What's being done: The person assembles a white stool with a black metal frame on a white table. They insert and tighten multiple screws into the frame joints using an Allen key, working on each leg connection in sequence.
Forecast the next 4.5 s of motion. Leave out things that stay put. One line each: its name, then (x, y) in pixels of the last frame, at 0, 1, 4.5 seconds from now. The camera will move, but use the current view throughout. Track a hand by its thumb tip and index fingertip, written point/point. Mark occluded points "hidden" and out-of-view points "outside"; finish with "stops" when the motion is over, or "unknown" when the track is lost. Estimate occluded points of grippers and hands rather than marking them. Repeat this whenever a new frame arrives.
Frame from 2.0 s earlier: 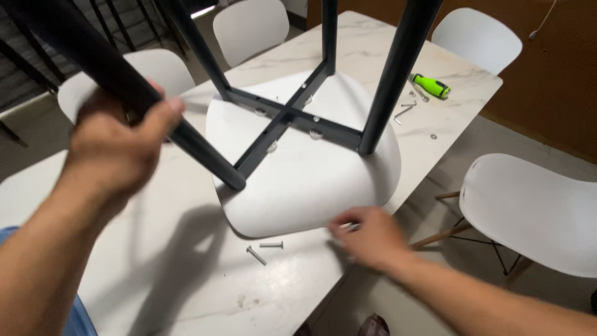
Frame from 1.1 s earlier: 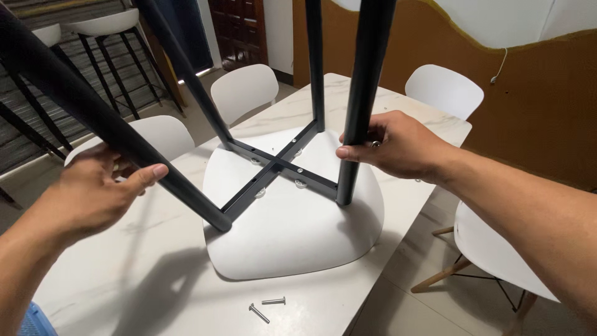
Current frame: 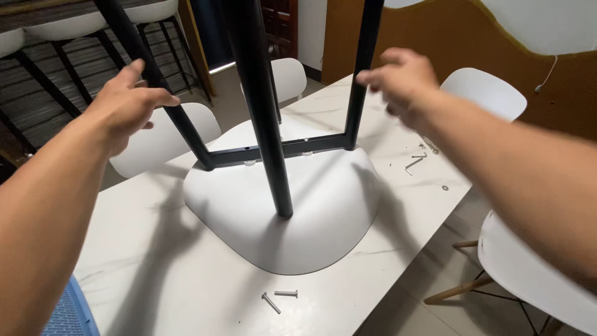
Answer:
left hand: (175, 98)/(142, 63) outside unknown
right hand: (358, 79)/(377, 55) (370, 52)/(387, 51) (280, 162)/(274, 164)

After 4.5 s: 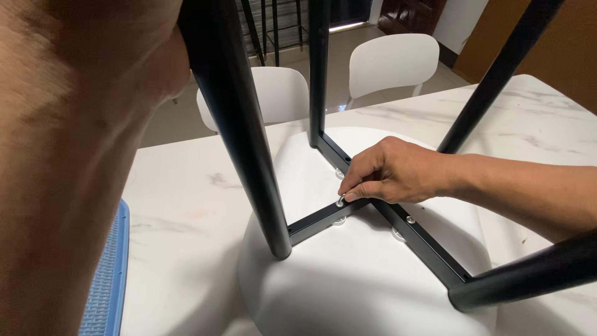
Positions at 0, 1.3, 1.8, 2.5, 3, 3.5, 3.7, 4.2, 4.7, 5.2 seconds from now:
right hand: (350, 199)/(341, 197) (338, 201)/(351, 208) (341, 202)/(347, 203) (345, 202)/(350, 202) (348, 207)/(349, 204) (360, 204)/(351, 203) (363, 206)/(350, 205) (361, 205)/(343, 204) (359, 201)/(349, 201) (345, 195)/(335, 201)

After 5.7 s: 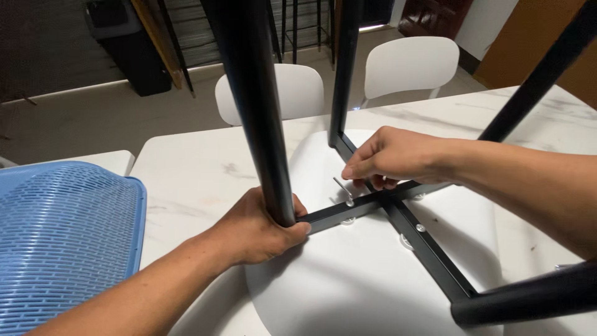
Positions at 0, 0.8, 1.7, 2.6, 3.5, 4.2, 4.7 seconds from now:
small silver Allen key: (343, 189) (346, 193) (363, 210) (353, 189) (355, 215) (358, 199) (348, 190)
right hand: (345, 175)/(353, 185) (333, 185)/(334, 186) (370, 215)/(372, 216) (359, 183)/(362, 184) (353, 225)/(353, 221) (368, 201)/(364, 198) (351, 182)/(340, 180)

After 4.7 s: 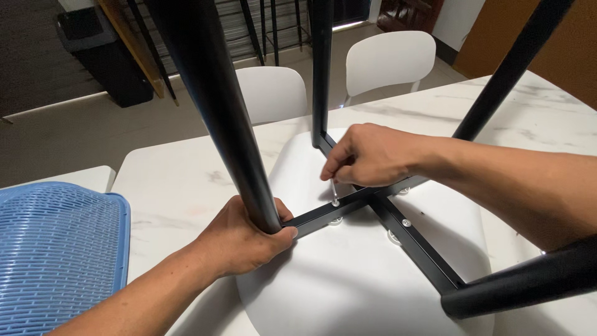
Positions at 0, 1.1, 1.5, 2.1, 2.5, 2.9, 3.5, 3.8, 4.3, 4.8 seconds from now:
small silver Allen key: (334, 189) (344, 193) (335, 189) (329, 197) (345, 194) (339, 188) (327, 202) (336, 211) (340, 198) (334, 189)
right hand: (336, 181)/(326, 179) (352, 193)/(349, 191) (340, 181)/(332, 179) (328, 208)/(317, 207) (360, 209)/(354, 205) (346, 181)/(337, 178) (336, 211)/(319, 208) (345, 223)/(332, 216) (351, 212)/(352, 210) (341, 187)/(332, 183)

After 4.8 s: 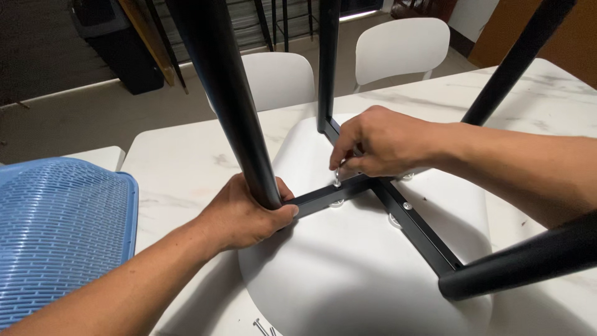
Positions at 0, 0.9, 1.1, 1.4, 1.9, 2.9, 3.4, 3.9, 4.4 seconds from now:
small silver Allen key: (337, 175) (322, 178) (322, 176) (332, 179) hidden hidden hidden hidden hidden
right hand: (344, 173)/(336, 168) (326, 189)/(309, 178) (327, 186)/(312, 178) (330, 197)/(318, 200) (343, 197)/(339, 196) (332, 193)/(356, 192) (341, 191)/(344, 190) (334, 192)/(340, 186) (335, 194)/(348, 188)

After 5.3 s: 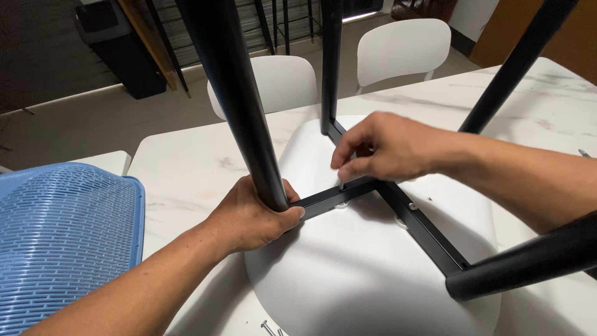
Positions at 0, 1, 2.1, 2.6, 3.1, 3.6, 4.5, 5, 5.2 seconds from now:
white stool with black metal legs: (377, 184) (376, 184) (378, 177) (374, 182) (364, 197) (357, 191) (359, 190) (364, 182) (369, 176)
small silver Allen key: hidden hidden hidden hidden hidden hidden hidden (525, 273) (479, 214)
long silver screw: (342, 182) (337, 178) (476, 172) (505, 298) outside outside outside stops
left hand: (302, 216)/(293, 218) (303, 214)/(293, 217) (302, 210)/(292, 214) (301, 210)/(294, 211) (297, 211)/(282, 219) (297, 208)/(283, 215) (299, 214)/(279, 221) (295, 210)/(283, 218) (297, 209)/(286, 217)
right hand: (339, 176)/(336, 171) (352, 170)/(352, 177) (481, 183)/(473, 189) (508, 309)/(498, 309) outside outside outside (526, 253)/(512, 237) (489, 218)/(480, 210)

